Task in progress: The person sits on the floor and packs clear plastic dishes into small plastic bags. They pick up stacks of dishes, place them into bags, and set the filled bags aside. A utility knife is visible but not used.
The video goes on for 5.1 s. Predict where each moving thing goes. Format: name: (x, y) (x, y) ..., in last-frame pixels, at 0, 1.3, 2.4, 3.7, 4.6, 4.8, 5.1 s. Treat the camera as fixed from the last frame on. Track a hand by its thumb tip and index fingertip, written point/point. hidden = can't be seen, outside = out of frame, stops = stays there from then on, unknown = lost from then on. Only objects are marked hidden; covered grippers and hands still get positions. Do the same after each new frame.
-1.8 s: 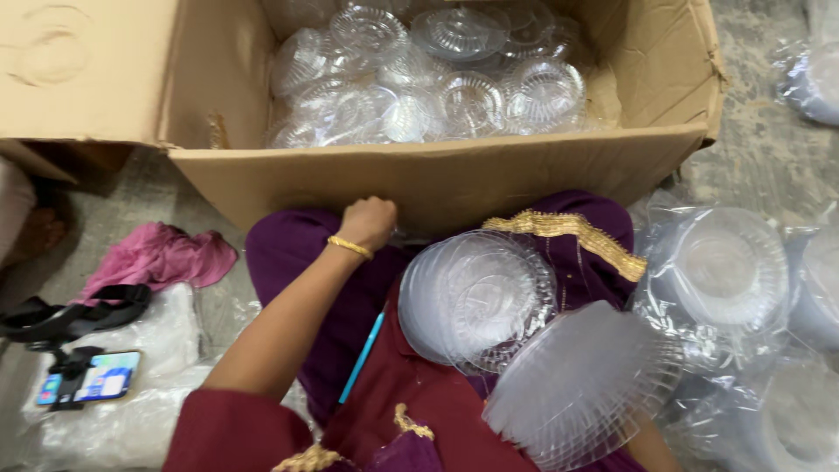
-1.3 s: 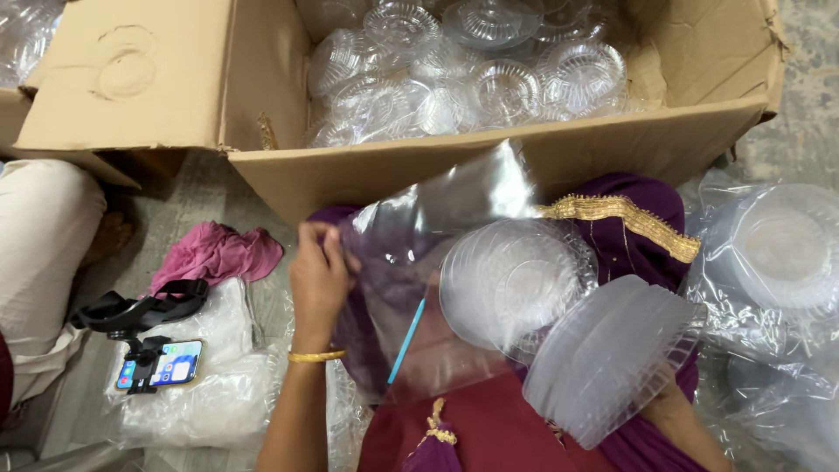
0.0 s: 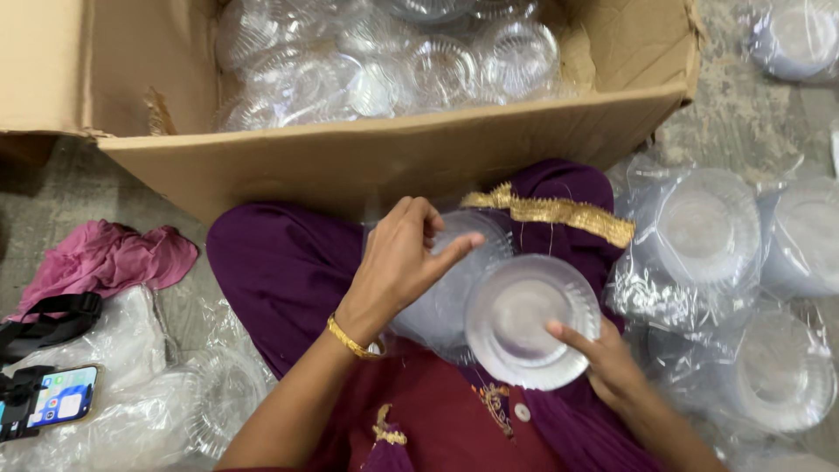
stack of clear plastic plates: (532, 321) (528, 338) (528, 338) (528, 338) (528, 338) (528, 338) (531, 316)
clear plastic bag: (419, 282) (429, 246) (437, 241) (490, 233) (464, 213) (461, 220) (513, 206)
left hand: (462, 242)/(433, 234) (486, 277)/(481, 238) (435, 272)/(468, 238) (512, 309)/(531, 271) (379, 230)/(394, 148) (388, 242)/(408, 173) (441, 243)/(430, 188)
right hand: (555, 328)/(561, 302) (489, 245)/(488, 236) (494, 231)/(499, 220) (477, 222)/(473, 199) (461, 310)/(452, 260) (530, 250)/(511, 205) (558, 289)/(561, 263)

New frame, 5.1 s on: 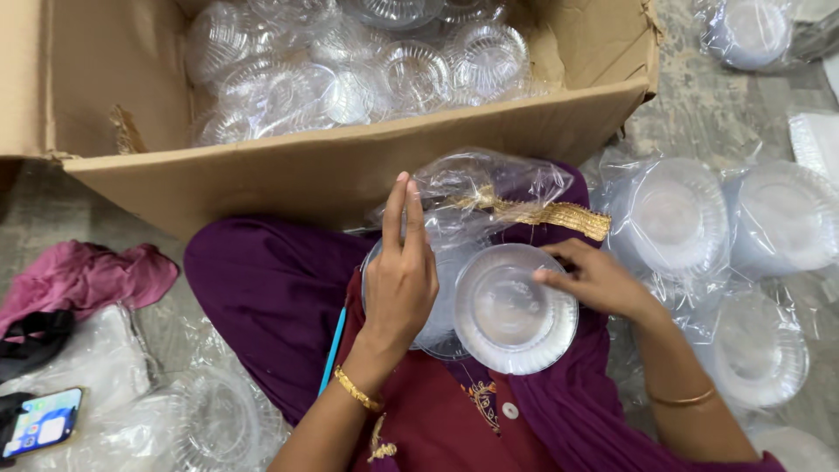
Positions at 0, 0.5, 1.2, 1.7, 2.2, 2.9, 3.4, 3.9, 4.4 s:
stack of clear plastic plates: (515, 308) (523, 312) (551, 333) (603, 385) (599, 364) (582, 278) (544, 252) (560, 253) (572, 232)
clear plastic bag: (488, 199) (493, 207) (527, 199) (598, 197) (564, 205) (544, 187) (522, 211) (575, 241) (563, 232)
left hand: (421, 240)/(406, 186) (495, 273)/(463, 217) (542, 285)/(545, 224) (560, 273)/(616, 234) (529, 323)/(592, 312) (529, 308)/(534, 302) (620, 252)/(624, 219) (681, 337)/(680, 327) (534, 347)/(554, 331)
right hand: (539, 279)/(541, 255) (534, 289)/(534, 260) (570, 331)/(576, 299) (655, 368)/(659, 304) (637, 345)/(633, 298) (616, 286)/(629, 263) (600, 268)/(610, 245) (592, 269)/(588, 261) (609, 247)/(601, 242)

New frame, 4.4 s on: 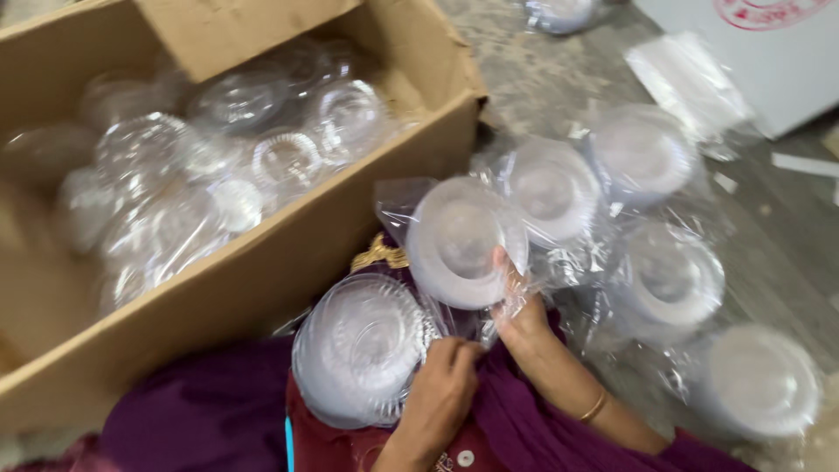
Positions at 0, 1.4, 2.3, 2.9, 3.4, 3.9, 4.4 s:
stack of clear plastic plates: (467, 244) (688, 266) (694, 266) (436, 426) (504, 371) (464, 394) (463, 387)
clear plastic bag: (456, 249) (684, 283) (691, 278) (426, 438) (505, 378) (469, 393) (464, 382)
left hand: (472, 367)/(481, 345) (651, 381)/(665, 366) (720, 378)/(751, 365) (564, 445)/(596, 433) (445, 376)/(459, 380) (441, 462)/(405, 428) (422, 431)/(409, 385)
right hand: (500, 244)/(497, 240) (714, 279)/(703, 282) (721, 258)/(707, 260) (578, 374)/(528, 369) (555, 407)/(543, 331) (509, 418)/(494, 359) (482, 416)/(482, 351)

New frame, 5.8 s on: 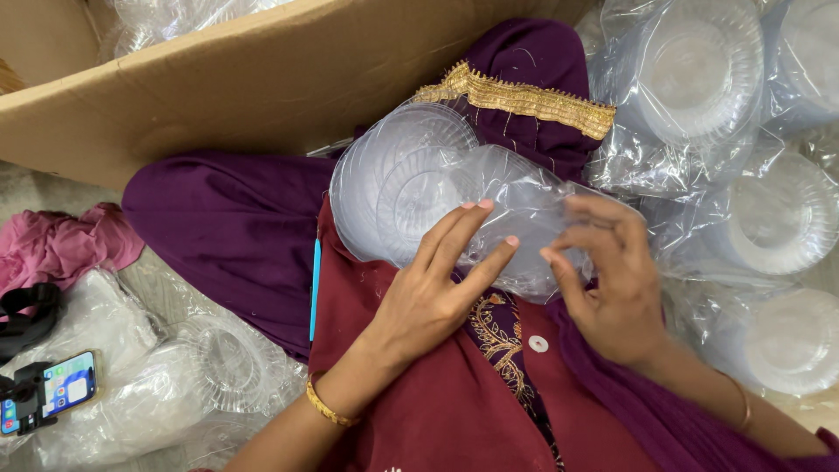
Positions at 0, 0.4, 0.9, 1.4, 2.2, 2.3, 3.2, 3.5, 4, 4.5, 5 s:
stack of clear plastic plates: (522, 226) (527, 224) (531, 227) (546, 251) (543, 277) (537, 268) (491, 302) stops
clear plastic bag: (531, 226) (537, 224) (538, 227) (557, 249) (555, 249) (554, 247) (538, 296) stops
clear plastic plate: hidden hidden hidden hidden hidden (530, 243) (333, 185) (235, 148) (203, 190) (191, 303) (182, 389)
clear plastic plate: hidden hidden hidden hidden hidden hidden hidden (429, 171) (422, 175) (453, 94) (555, 108)
left hand: (477, 274)/(512, 240) (480, 274)/(517, 242) (493, 278)/(526, 249) (507, 247)/(510, 220) (540, 277)/(530, 259) (523, 285)/(521, 244) (174, 232)/(177, 210) (171, 226)/(121, 218) (191, 282)/(185, 303) (275, 367)/(241, 305) (402, 236)/(373, 180)
right hand: (550, 255)/(562, 238) (555, 264)/(538, 248) (558, 268)/(563, 253) (587, 293)/(595, 277) (563, 287)/(559, 263) (575, 283)/(568, 266) (496, 101)/(475, 61) (441, 137)/(437, 86) (452, 163)/(443, 148) (534, 75)/(527, 64) (639, 108)/(636, 71)

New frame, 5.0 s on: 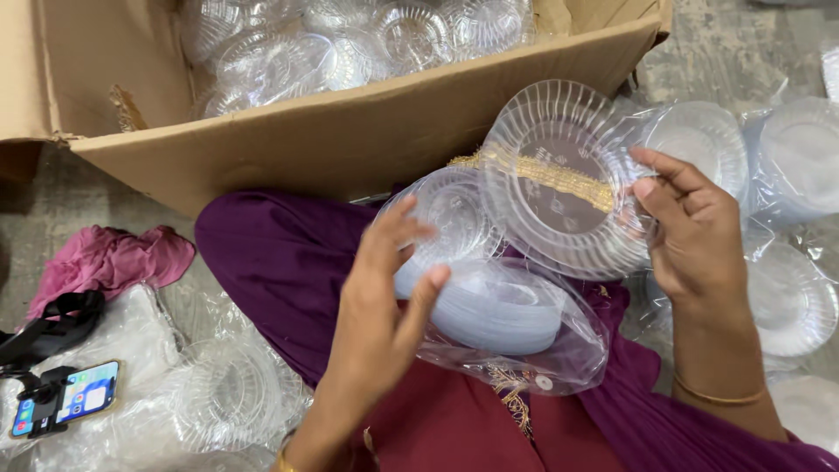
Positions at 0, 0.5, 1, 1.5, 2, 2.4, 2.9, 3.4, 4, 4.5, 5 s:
stack of clear plastic plates: (493, 309) (493, 309) (493, 309) (493, 309) (541, 326) (545, 316) (543, 317) (527, 309) (655, 304) (760, 312) (740, 295)
clear plastic bag: (511, 325) (511, 325) (501, 301) (518, 305) (554, 313) (555, 311) (570, 328) (534, 315) (640, 303) (745, 314) (735, 298)
clear plastic plate: (570, 180) (523, 236) (587, 297) (565, 299) (570, 306) hidden hidden hidden hidden hidden hidden
left hand: (441, 263)/(422, 217) (436, 216)/(441, 140) (449, 268)/(484, 235) (482, 277)/(536, 253) (519, 309)/(584, 279) (524, 307)/(580, 270) (487, 339)/(500, 324) (467, 349)/(484, 333) (703, 423)/(756, 399) (534, 171)/(597, 133) (573, 3)/outside
right hand: (641, 186)/(638, 157) (600, 343)/(598, 264) (670, 342)/(648, 308) (628, 365)/(599, 314) (594, 352)/(590, 319) (603, 349)/(566, 309) (601, 405)/(594, 329) (536, 407)/(532, 316) (685, 393)/(711, 330) (710, 336)/(753, 317) (761, 297)/(833, 251)

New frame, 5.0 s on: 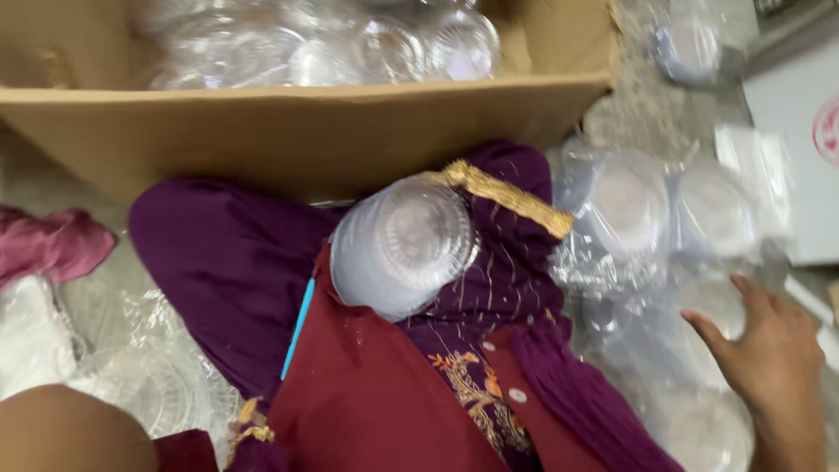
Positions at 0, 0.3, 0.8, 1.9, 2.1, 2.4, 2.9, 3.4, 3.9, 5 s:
clear plastic plate: hidden hidden hidden (393, 225) (349, 262) (382, 263) (365, 264) (356, 266) (374, 250) (360, 261)
clear plastic plate: hidden hidden hidden hidden (418, 198) (424, 220) hidden hidden hidden hidden
clear plastic plate: hidden hidden hidden hidden hidden hidden hidden (470, 176) (411, 251) (415, 263)
left hand: (576, 42)/(614, 19) outside (415, 16)/outside (349, 187)/(352, 160) (306, 197)/(324, 185) (338, 198)/(369, 195) (333, 206)/(359, 191) (314, 237)/(353, 195) (343, 193)/(375, 191) (340, 232)/(359, 201)
right hand: (682, 320)/(735, 284) (676, 279)/(722, 237) (527, 237)/(537, 195) (448, 190)/(447, 171) (474, 164)/(480, 151) (471, 188)/(461, 183) (512, 157)/(507, 150) (511, 154)/(516, 150) (475, 202)/(467, 195) (507, 142)/(512, 132)

